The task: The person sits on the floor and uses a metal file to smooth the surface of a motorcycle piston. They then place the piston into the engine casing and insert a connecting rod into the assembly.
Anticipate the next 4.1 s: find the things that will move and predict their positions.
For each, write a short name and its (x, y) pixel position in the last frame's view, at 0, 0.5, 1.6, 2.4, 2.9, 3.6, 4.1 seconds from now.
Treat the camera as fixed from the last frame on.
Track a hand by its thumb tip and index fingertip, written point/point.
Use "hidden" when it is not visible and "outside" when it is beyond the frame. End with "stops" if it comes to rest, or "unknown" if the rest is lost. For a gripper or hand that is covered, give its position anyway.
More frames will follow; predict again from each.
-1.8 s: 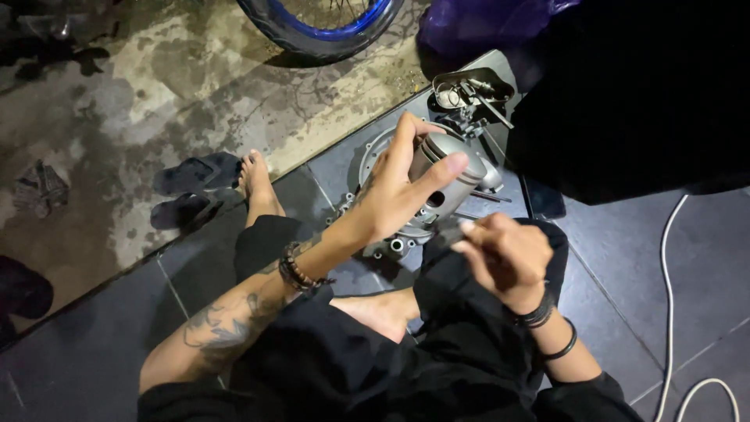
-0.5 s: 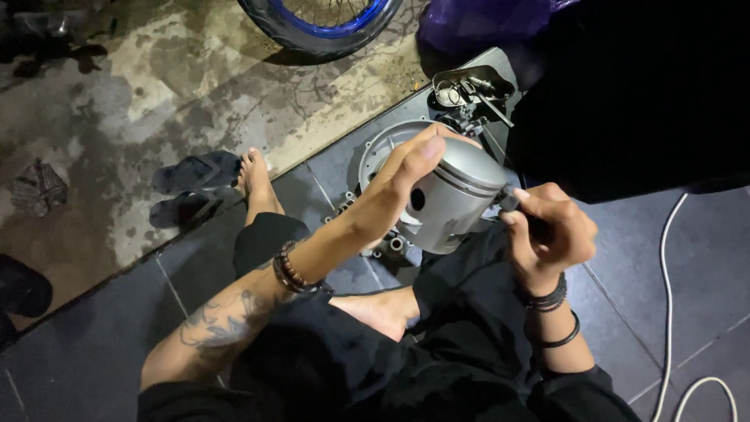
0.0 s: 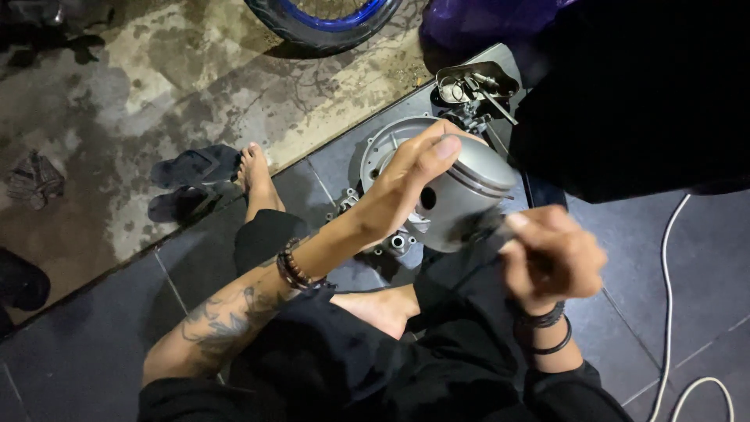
silver motorcycle piston: (461, 197) (465, 203) (475, 135) (488, 159) (501, 163) (500, 159) (497, 159)
flat metal file: (492, 226) (523, 212) (519, 210) (476, 218) (555, 185) (512, 213) (500, 214)
left hand: (453, 147)/(481, 153) (428, 130)/(463, 124) (447, 124)/(454, 126) (488, 179)/(455, 147) (489, 201)/(466, 142) (499, 218)/(461, 132) (504, 211)/(473, 142)
right hand: (503, 240)/(513, 223) (517, 223)/(534, 206) (517, 224)/(531, 223) (479, 230)/(492, 226) (556, 203)/(565, 205) (514, 223)/(527, 228) (505, 222)/(518, 218)

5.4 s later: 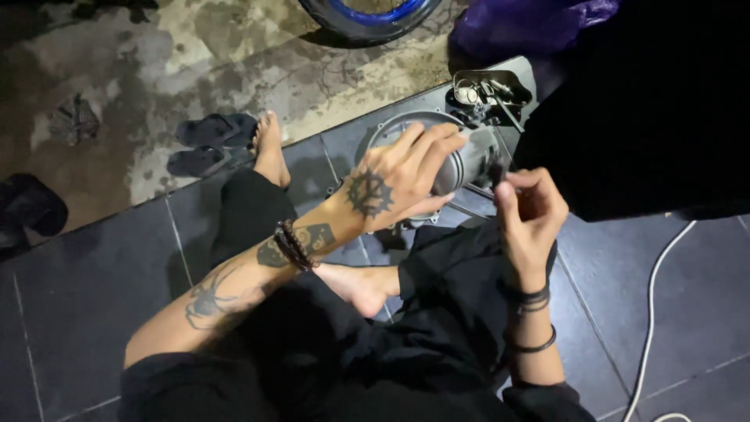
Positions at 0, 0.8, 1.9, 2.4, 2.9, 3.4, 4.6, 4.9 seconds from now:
silver motorcycle piston: (464, 159) (349, 301) (405, 172) (413, 173) (422, 165) stops
flat metal file: (498, 171) (595, 210) (565, 144) (496, 139) (465, 149) (441, 170) stops
left hand: (452, 193)/(459, 138) (347, 334)/(323, 269) (413, 189)/(410, 158) (420, 187)/(417, 160) (427, 185)/(416, 147) (428, 176)/(422, 154) (427, 183)/(421, 153) (430, 169)/(422, 152)
right hand: (503, 180)/(508, 179) (585, 241)/(616, 224) (500, 147)/(496, 135) (456, 143)/(450, 125) (462, 161)/(456, 137) (436, 177)/(426, 169) (434, 175)/(427, 166) (436, 173)/(431, 164)

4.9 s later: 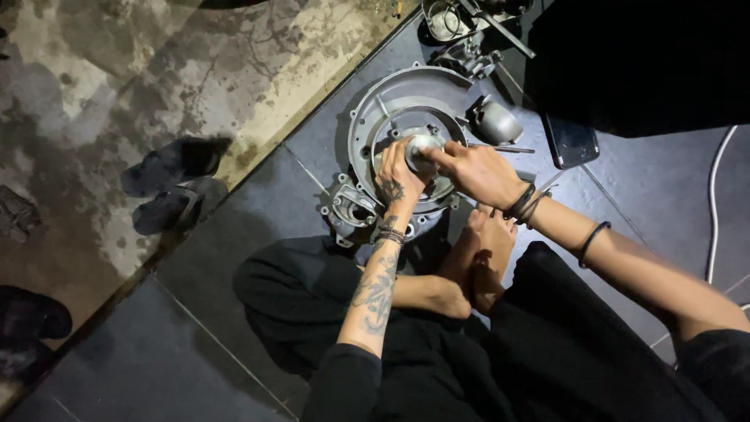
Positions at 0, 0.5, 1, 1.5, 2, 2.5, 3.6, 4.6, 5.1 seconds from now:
flat metal file: (451, 161) (449, 146) (459, 161) (465, 162) (457, 139) (479, 144) (460, 145) (481, 142) (476, 149)
right hand: (443, 168)/(433, 158) (442, 154)/(433, 145) (440, 167)/(420, 155) (437, 167)/(414, 155) (430, 139)/(423, 134) (450, 142)/(447, 136) (430, 154)/(434, 154) (455, 146)/(454, 141) (451, 153)/(449, 147)

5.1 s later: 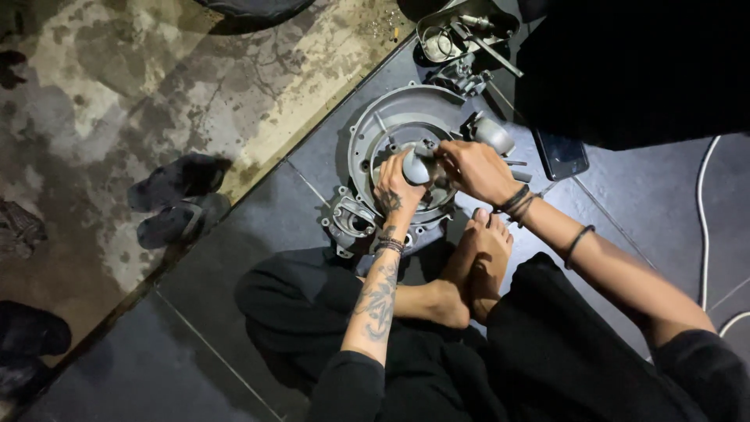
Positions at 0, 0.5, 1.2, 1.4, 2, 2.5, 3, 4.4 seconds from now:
flat metal file: (469, 162) (470, 166) (470, 167) (473, 158) (463, 158) (473, 131) (466, 125) (465, 143)
right hand: (445, 166)/(443, 161) (448, 172)/(445, 161) (452, 172)/(445, 158) (453, 161)/(450, 147) (427, 172)/(435, 166) (428, 155)/(440, 146) (419, 158)/(432, 145) (457, 135)/(462, 134)

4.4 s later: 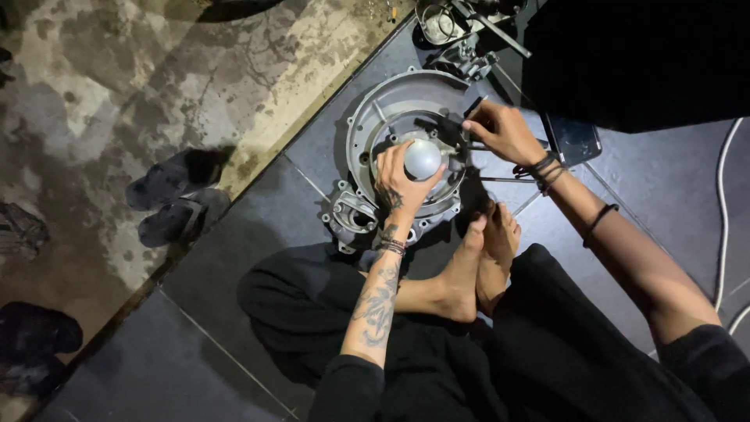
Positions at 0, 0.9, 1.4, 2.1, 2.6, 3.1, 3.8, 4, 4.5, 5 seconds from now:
flat metal file: (471, 131) (451, 154) (437, 163) (438, 157) (433, 177) (437, 151) (437, 173) (440, 176) (444, 169) (442, 162)
left hand: (444, 167)/(412, 143) (433, 182)/(396, 159) (430, 184)/(401, 160) stops
right hand: (463, 123)/(469, 122) (449, 161)/(449, 150) (437, 180)/(435, 168) (450, 175)/(448, 159) (441, 189)/(431, 179) (442, 175)/(437, 154) (448, 189)/(442, 176) (440, 187)/(441, 180) (449, 183)/(446, 174) (449, 181)/(447, 169)

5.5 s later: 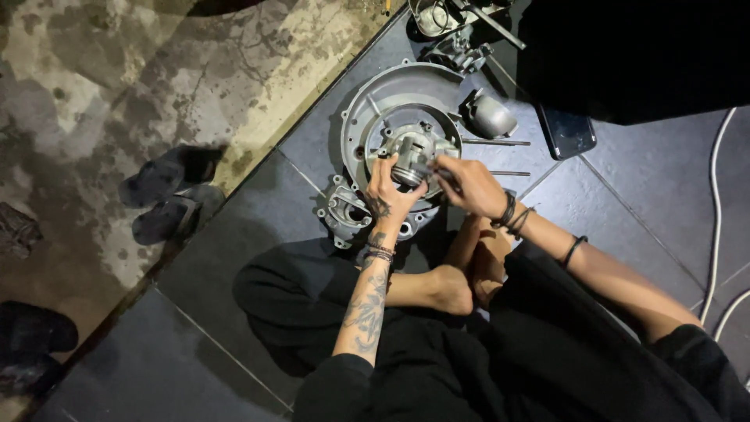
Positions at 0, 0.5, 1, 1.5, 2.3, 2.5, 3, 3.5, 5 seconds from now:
flat metal file: (438, 170) (434, 150) (434, 151) (480, 141) hidden hidden hidden hidden (444, 106)
black smartphone: (566, 130) (566, 130) (566, 130) (566, 130) (567, 121) (576, 135) (600, 161) (622, 161) (616, 153)
right hand: (437, 181)/(435, 172) (439, 161)/(438, 152) (441, 163)/(441, 153) (473, 148)/(485, 135) (556, 117)/(599, 95) (549, 156)/(598, 126) (577, 178)/(629, 158) (600, 173)/(645, 165) (424, 180)/(427, 147)

